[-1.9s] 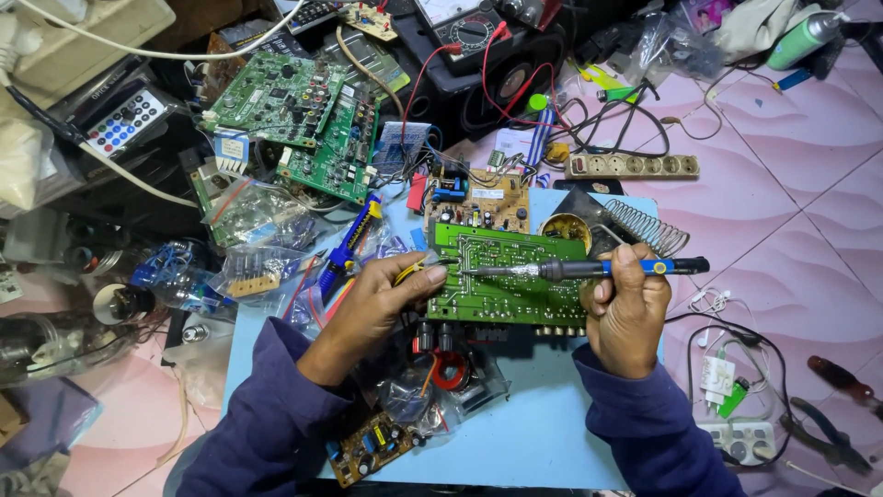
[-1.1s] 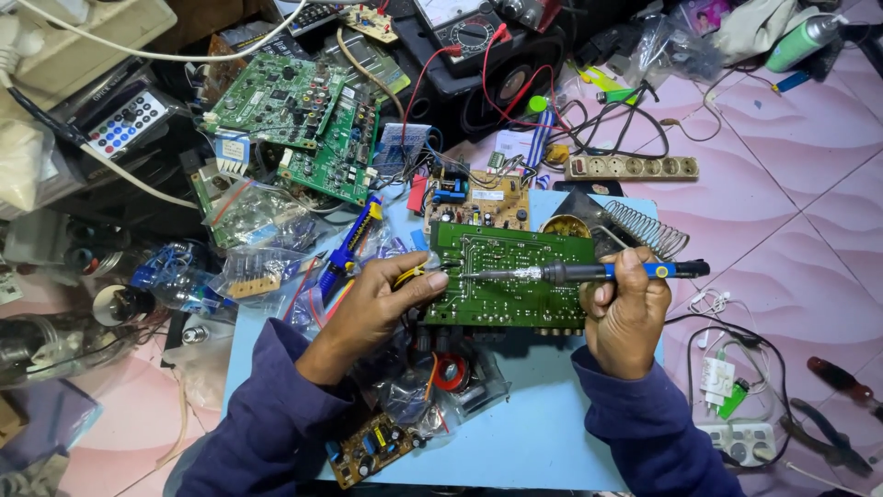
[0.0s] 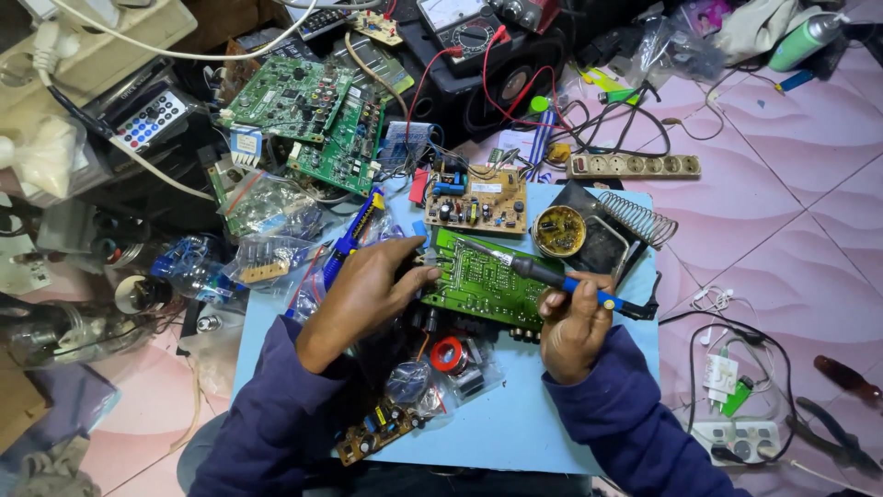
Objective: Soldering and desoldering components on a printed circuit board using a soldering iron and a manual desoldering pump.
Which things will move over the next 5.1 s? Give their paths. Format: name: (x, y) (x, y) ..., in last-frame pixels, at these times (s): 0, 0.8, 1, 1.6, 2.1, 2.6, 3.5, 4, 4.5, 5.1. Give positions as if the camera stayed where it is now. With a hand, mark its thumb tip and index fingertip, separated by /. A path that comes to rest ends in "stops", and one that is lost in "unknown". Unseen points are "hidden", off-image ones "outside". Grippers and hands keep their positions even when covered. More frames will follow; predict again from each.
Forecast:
blue and black soldering iron: (555, 277) (555, 277) (553, 274) (549, 277) (552, 284) (563, 299) (559, 293) stops
red spool of solder wire: (447, 355) (457, 379) (460, 388) stops
left hand: (435, 272)/(426, 238) (473, 376)/(483, 367) (464, 356)/(475, 346) (430, 254)/(436, 249) (433, 276)/(436, 253) (436, 287)/(437, 268) (438, 283)/(441, 271) (438, 282)/(443, 270) stops
right hand: (594, 281)/(571, 274) (584, 276)/(565, 273) (583, 277)/(566, 274) (588, 278)/(565, 273) (572, 299)/(567, 284) (587, 297)/(579, 298) (591, 286)/(574, 293) stops

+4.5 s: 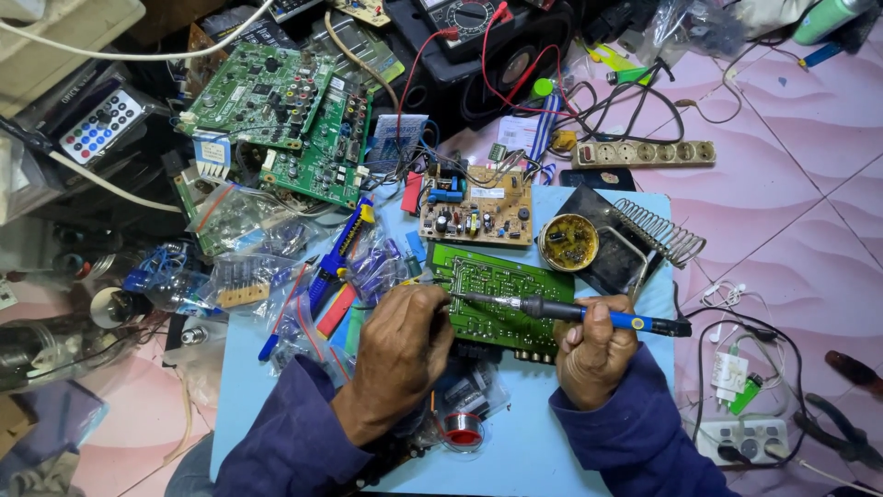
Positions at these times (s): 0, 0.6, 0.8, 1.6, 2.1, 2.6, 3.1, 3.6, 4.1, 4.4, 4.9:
left hand: (438, 312)/(444, 302) (442, 309)/(447, 299) (443, 310)/(449, 298) (439, 305)/(441, 291) (437, 305)/(440, 291) (436, 303)/(441, 290) (435, 305)/(441, 290) (401, 291)/(418, 267) (437, 292)/(432, 272) (440, 298)/(440, 273) (431, 304)/(433, 281)
right hand: (603, 303)/(585, 309) (603, 303)/(586, 309) (604, 302)/(586, 308) (604, 302)/(585, 308) (604, 302)/(586, 308) (605, 302)/(586, 308) (605, 301)/(586, 308) (611, 303)/(588, 300) (611, 319)/(596, 300) (630, 332)/(609, 307) (624, 328)/(604, 306)

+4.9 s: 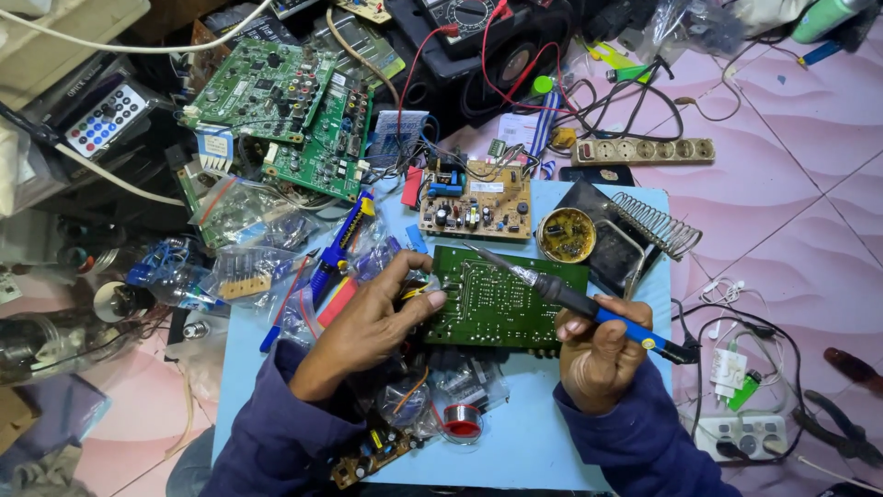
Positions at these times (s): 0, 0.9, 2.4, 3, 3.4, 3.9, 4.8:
green circuit board with yellow and black wires: (506, 300) (512, 299) (511, 322) (513, 316) (515, 316) (513, 317) (505, 294)
blue and black soldering iron: (579, 304) (599, 288) (611, 280) (608, 273) (609, 273) (610, 273) (596, 289)
left hand: (432, 297)/(433, 274) (442, 309)/(442, 279) (465, 340)/(464, 314) (464, 333)/(465, 299) (466, 333)/(460, 306) (463, 335)/(459, 307) (448, 309)/(435, 284)
right hand: (622, 321)/(603, 300) (627, 329)/(624, 299) (534, 314)/(600, 320) (530, 306)/(596, 303) (534, 306)/(601, 306) (531, 306)/(598, 308) (633, 356)/(624, 309)

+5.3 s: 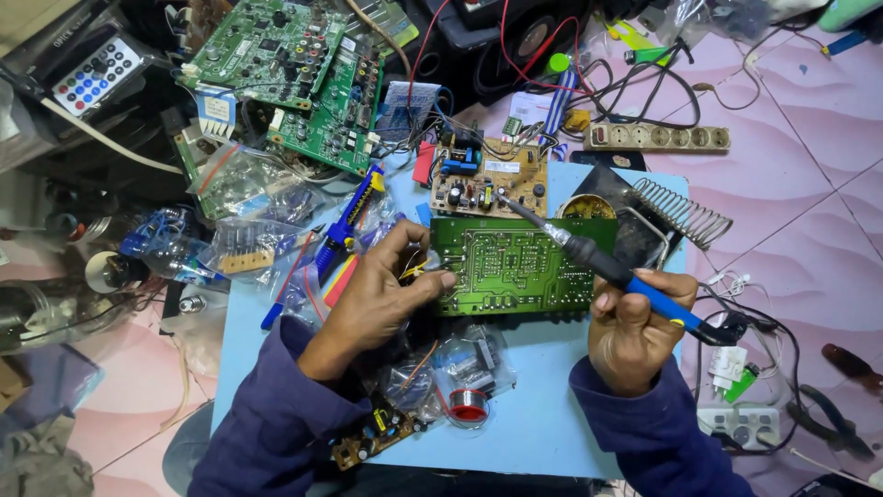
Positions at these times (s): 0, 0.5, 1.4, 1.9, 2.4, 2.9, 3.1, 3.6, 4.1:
blue and black soldering iron: (610, 269) (592, 279) (584, 280) stops
right hand: (641, 295)/(646, 278) (636, 275)/(619, 275) (628, 272)/(611, 279) (620, 271)/(607, 277) (623, 274)/(610, 280) (622, 271)/(609, 277) (624, 271)/(609, 276) (627, 273)/(610, 278) (615, 274)/(605, 277)

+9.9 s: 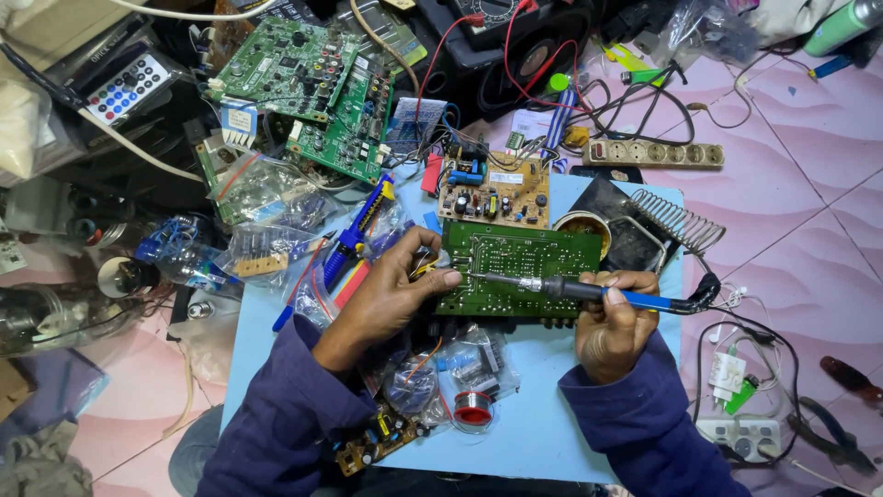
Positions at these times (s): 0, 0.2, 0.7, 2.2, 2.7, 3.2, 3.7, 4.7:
blue and black soldering iron: (585, 291) (584, 290) (583, 290) (584, 291) (584, 291) (584, 291) (591, 279) (593, 261)
right hand: (611, 292)/(616, 289) (611, 291)/(615, 289) (612, 290)/(615, 288) (614, 285)/(615, 287) (613, 283)/(614, 285) (613, 283)/(614, 285) (636, 283)/(626, 278) (593, 300)/(611, 268)

